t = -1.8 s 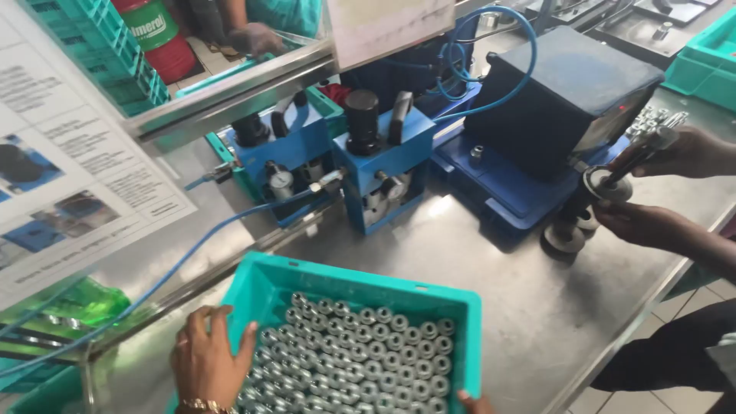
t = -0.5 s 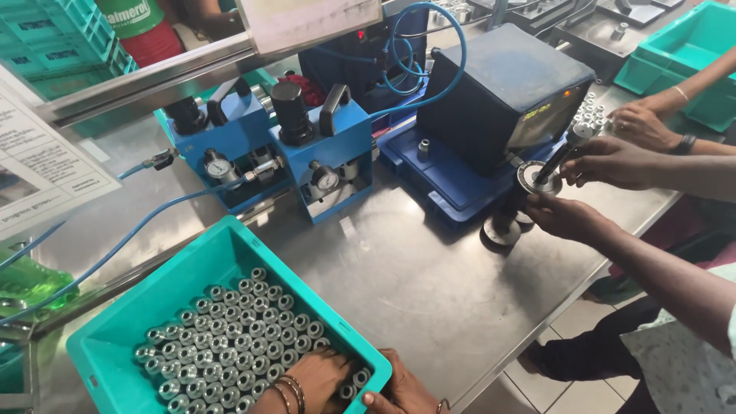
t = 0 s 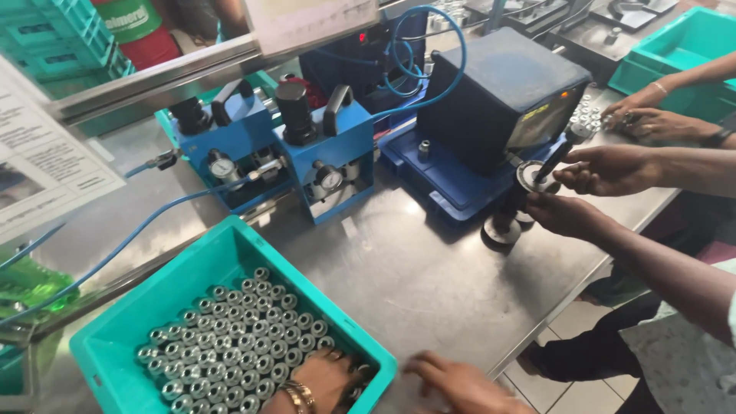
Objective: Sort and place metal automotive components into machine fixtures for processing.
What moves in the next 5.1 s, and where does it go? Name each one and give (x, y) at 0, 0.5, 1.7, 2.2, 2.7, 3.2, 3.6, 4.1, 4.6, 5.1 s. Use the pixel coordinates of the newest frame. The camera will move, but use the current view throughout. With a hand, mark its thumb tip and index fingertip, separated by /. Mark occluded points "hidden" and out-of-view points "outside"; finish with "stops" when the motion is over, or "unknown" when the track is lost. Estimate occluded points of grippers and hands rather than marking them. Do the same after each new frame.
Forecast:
single steel bushing: hidden hidden hidden hidden (350, 345) (285, 358) (211, 318) hidden hidden hidden
left hand: (352, 400)/(367, 374) (356, 389)/(369, 368) (334, 382)/(350, 370) (353, 358)/(355, 353) (358, 354)/(359, 356) (287, 369)/(284, 351) (229, 327)/(211, 315) (222, 312)/(231, 283) (221, 302)/(226, 276) (228, 295)/(229, 279)
right hand: (421, 409)/(413, 375) outside (338, 335)/(337, 329) (340, 324)/(339, 318) (340, 314)/(342, 309) (321, 342)/(317, 335) (262, 311)/(258, 293) (251, 306)/(241, 292) (251, 301)/(232, 275) (244, 295)/(231, 282)

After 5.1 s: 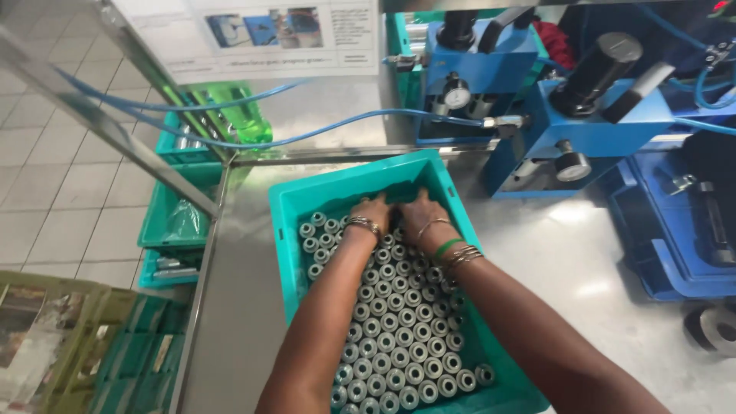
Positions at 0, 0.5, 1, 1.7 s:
pair of steel bushings: (412, 214) (538, 241) (554, 263) (554, 263)
handful of steel bushings: (375, 207) (400, 217) (549, 281) (592, 308)
left hand: (386, 216)/(393, 202) (402, 221)/(413, 210) (537, 285)/(550, 262) (561, 315)/(565, 291)
right hand: (410, 228)/(403, 208) (525, 260)/(527, 235) (588, 266)/(594, 242) (592, 335)/(598, 294)

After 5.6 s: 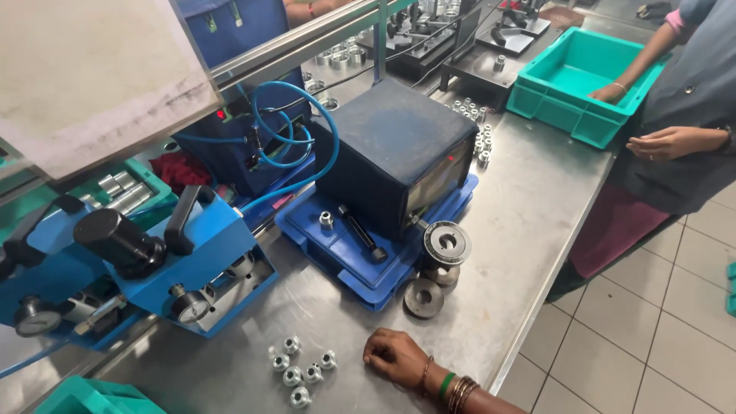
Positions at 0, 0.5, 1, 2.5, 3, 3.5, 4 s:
handful of steel bushings: hidden outside (370, 406) (325, 375) (329, 381) (292, 380) (290, 381)
right hand: (368, 359)/(369, 358) (373, 360)/(373, 358) (550, 208)/(524, 197) (342, 329)/(339, 296) outside/(313, 359) (303, 413)/(287, 339) (339, 385)/(327, 342)

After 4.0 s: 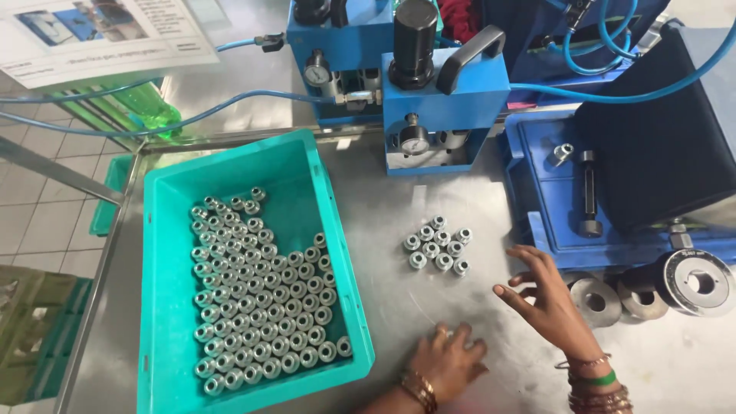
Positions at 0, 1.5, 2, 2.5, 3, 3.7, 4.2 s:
handful of steel bushings: (446, 338) hidden hidden (436, 295) (436, 295) (419, 260) hidden
handful of steel bushings: hidden (279, 198) (284, 195) (335, 208) (497, 309) (450, 265) hidden
handful of steel bushings: hidden (244, 217) (248, 205) (261, 203) (264, 202) (256, 201) (383, 325)
left hand: (482, 370)/(481, 351) (280, 230)/(259, 198) (268, 216)/(248, 184) (277, 220)/(271, 185) (279, 214)/(281, 192) (270, 212)/(260, 193) (396, 341)/(392, 308)
right hand: (495, 292)/(508, 252) (294, 221)/(257, 200) (286, 215)/(274, 198) (330, 236)/(315, 203) (484, 320)/(494, 288) (425, 286)/(456, 226) (469, 323)/(491, 272)

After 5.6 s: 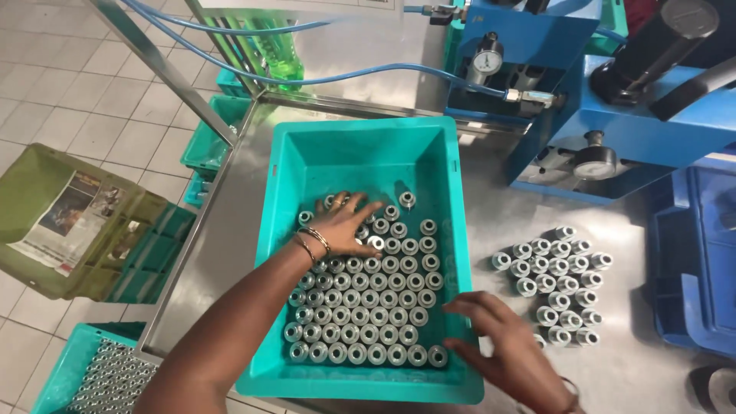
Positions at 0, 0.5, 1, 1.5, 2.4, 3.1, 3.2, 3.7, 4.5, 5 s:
handful of steel bushings: hidden (412, 206) (412, 206) (416, 195) (412, 203) (585, 382) (570, 363) (577, 323) hidden hidden
handful of steel bushings: hidden hidden (380, 200) (375, 197) (374, 199) (371, 198) (358, 187) (512, 283) (590, 369) (542, 319)
left hand: (377, 256)/(381, 204) (386, 237)/(385, 199) (392, 226)/(398, 189) (390, 221)/(387, 183) (384, 218)/(388, 187) (386, 207)/(377, 183) (378, 190)/(365, 175) (530, 294)/(522, 263) (577, 384)/(588, 351) (394, 254)/(421, 212)
right hand: (453, 342)/(452, 302) (432, 340)/(432, 320) (431, 315)/(433, 296) (395, 232)/(409, 180) (408, 220)/(405, 198) (548, 396)/(603, 357) (531, 370)/(601, 335) (562, 346)/(619, 298) (546, 382)/(583, 332) (530, 339)/(589, 282)

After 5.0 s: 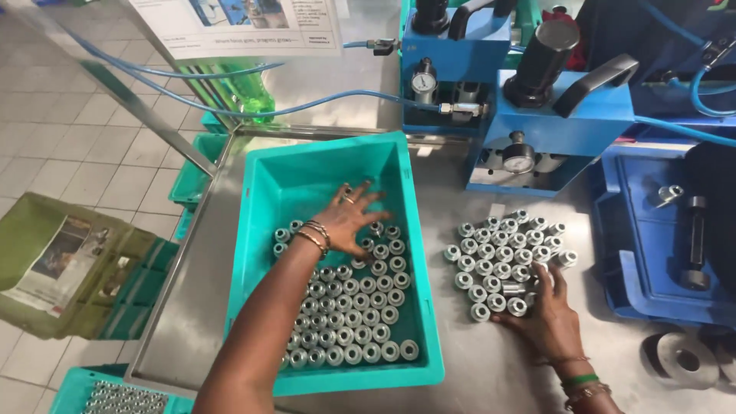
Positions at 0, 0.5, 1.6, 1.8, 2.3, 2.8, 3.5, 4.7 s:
handful of steel bushings: (374, 231) (378, 238) (358, 219) (366, 221) (365, 216) (374, 214) (470, 300) (526, 315)
single steel bushing: hidden hidden (524, 291) (523, 298) (521, 315) (528, 314) (550, 311) hidden
left hand: (368, 257)/(389, 216) (374, 259)/(390, 236) (367, 242)/(376, 236) (368, 240)/(383, 228) (375, 222)/(369, 211) (386, 224)/(390, 195) (474, 311)/(473, 284) (374, 321)/(399, 272)
right hand: (497, 322)/(540, 263) (520, 308)/(517, 281) (520, 302)/(525, 297) (516, 306)/(526, 292) (563, 329)/(573, 319) (533, 321)/(541, 308) (595, 345)/(604, 329) (404, 270)/(400, 260)

